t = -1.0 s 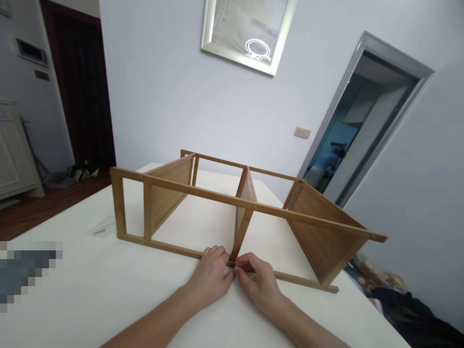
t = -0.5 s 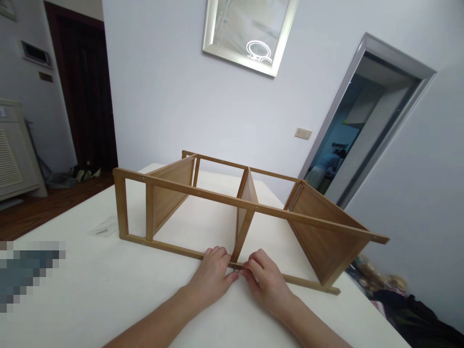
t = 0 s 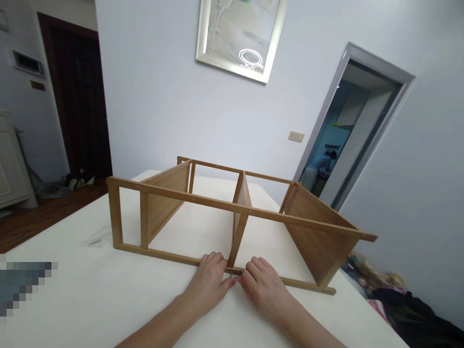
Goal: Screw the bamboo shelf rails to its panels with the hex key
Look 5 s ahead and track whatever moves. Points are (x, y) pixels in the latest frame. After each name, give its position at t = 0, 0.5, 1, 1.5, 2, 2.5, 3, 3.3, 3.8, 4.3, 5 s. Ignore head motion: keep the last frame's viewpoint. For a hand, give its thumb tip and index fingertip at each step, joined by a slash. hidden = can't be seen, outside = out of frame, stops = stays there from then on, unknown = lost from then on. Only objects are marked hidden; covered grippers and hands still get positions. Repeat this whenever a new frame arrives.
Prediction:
silver hex key: (236, 277) (235, 276) (257, 235) (258, 217) stops
left hand: (231, 276)/(227, 274) (229, 278)/(229, 271) (245, 234)/(249, 230) (251, 218)/(253, 208) (252, 215)/(254, 208) (250, 216)/(254, 208) (250, 213)/(254, 208) (247, 214)/(255, 209) (252, 217)/(256, 208) stops
right hand: (242, 274)/(246, 284) (246, 280)/(240, 284) (274, 241)/(265, 237) (274, 217)/(263, 221) (270, 215)/(260, 219) (268, 214)/(262, 224) (268, 214)/(261, 222) (269, 213)/(260, 220) (272, 217)/(261, 223) (272, 215)/(259, 218) (269, 220)/(258, 223)

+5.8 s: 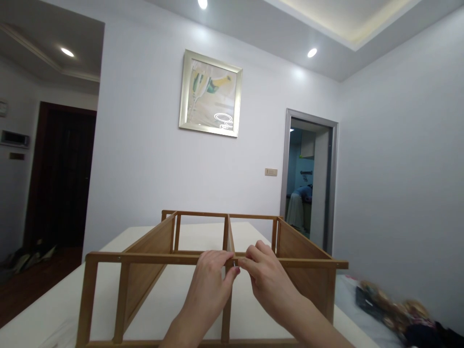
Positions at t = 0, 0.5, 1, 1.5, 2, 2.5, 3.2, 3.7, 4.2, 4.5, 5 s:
silver hex key: (236, 265) (236, 264) (238, 264) (239, 264) (258, 270) (344, 267) (346, 272) (348, 272) (349, 275) (346, 273) (352, 276)
left hand: (233, 265)/(237, 256) (233, 264)/(237, 256) (233, 263)/(241, 259) (235, 265)/(239, 258) (243, 271)/(237, 258) (302, 277)/(302, 260) (337, 270)/(331, 266) (338, 269)/(331, 267) (338, 269)/(331, 266) (337, 269)/(331, 263) (323, 334)/(332, 334)
right hand: (250, 262)/(239, 270) (249, 262)/(241, 271) (249, 271)/(238, 270) (247, 268)/(237, 271) (273, 274)/(265, 275) (362, 276)/(344, 268) (354, 275)/(346, 274) (357, 271)/(345, 271) (353, 276)/(347, 276) (352, 277)/(344, 273) (371, 280)/(352, 281)

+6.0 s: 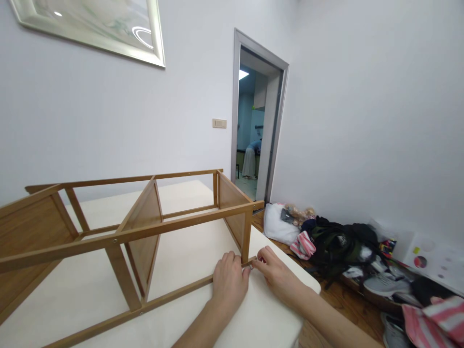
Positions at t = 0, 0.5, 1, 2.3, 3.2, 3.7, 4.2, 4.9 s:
right hand: (262, 264)/(252, 268) (260, 261)/(251, 268) (258, 263)/(251, 267) (258, 262)/(252, 269) (252, 261)/(246, 266) (253, 261)/(248, 266) (257, 258)/(257, 260) (259, 262)/(256, 267)

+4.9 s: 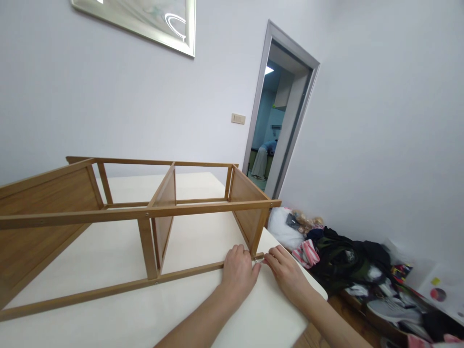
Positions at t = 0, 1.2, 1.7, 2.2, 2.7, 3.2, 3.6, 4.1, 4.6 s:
bamboo shelf: (164, 213) (164, 213) (164, 213) (164, 213) (164, 213) (171, 212) (172, 211) (162, 205) (162, 191)
silver hex key: (262, 261) outside outside outside outside hidden hidden hidden hidden
right hand: (268, 260)/(263, 264) outside outside (139, 339)/(138, 325) (196, 261)/(197, 262) (214, 254)/(211, 255) (219, 260)/(215, 263) (252, 237)/(246, 243) (230, 155)/(226, 165)

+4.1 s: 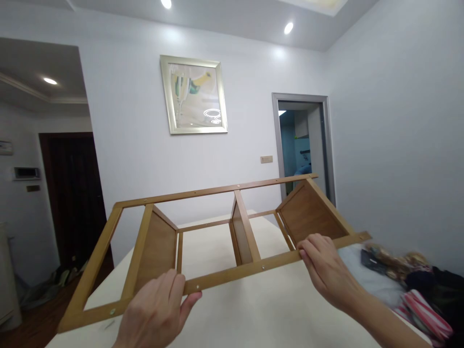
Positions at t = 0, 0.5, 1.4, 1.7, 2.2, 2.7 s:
bamboo shelf: (243, 235) (237, 228) (234, 232) (234, 232) (236, 237) (244, 240)
left hand: (194, 292)/(179, 292) (194, 220)/(186, 221) (194, 219)/(191, 199) (200, 251)/(201, 237) (196, 297)/(200, 296) (196, 312)/(194, 303)
right hand: (301, 250)/(299, 257) (272, 200)/(271, 206) (262, 203)/(258, 189) (263, 236)/(255, 227) (268, 277)/(263, 279) (293, 289)/(280, 286)

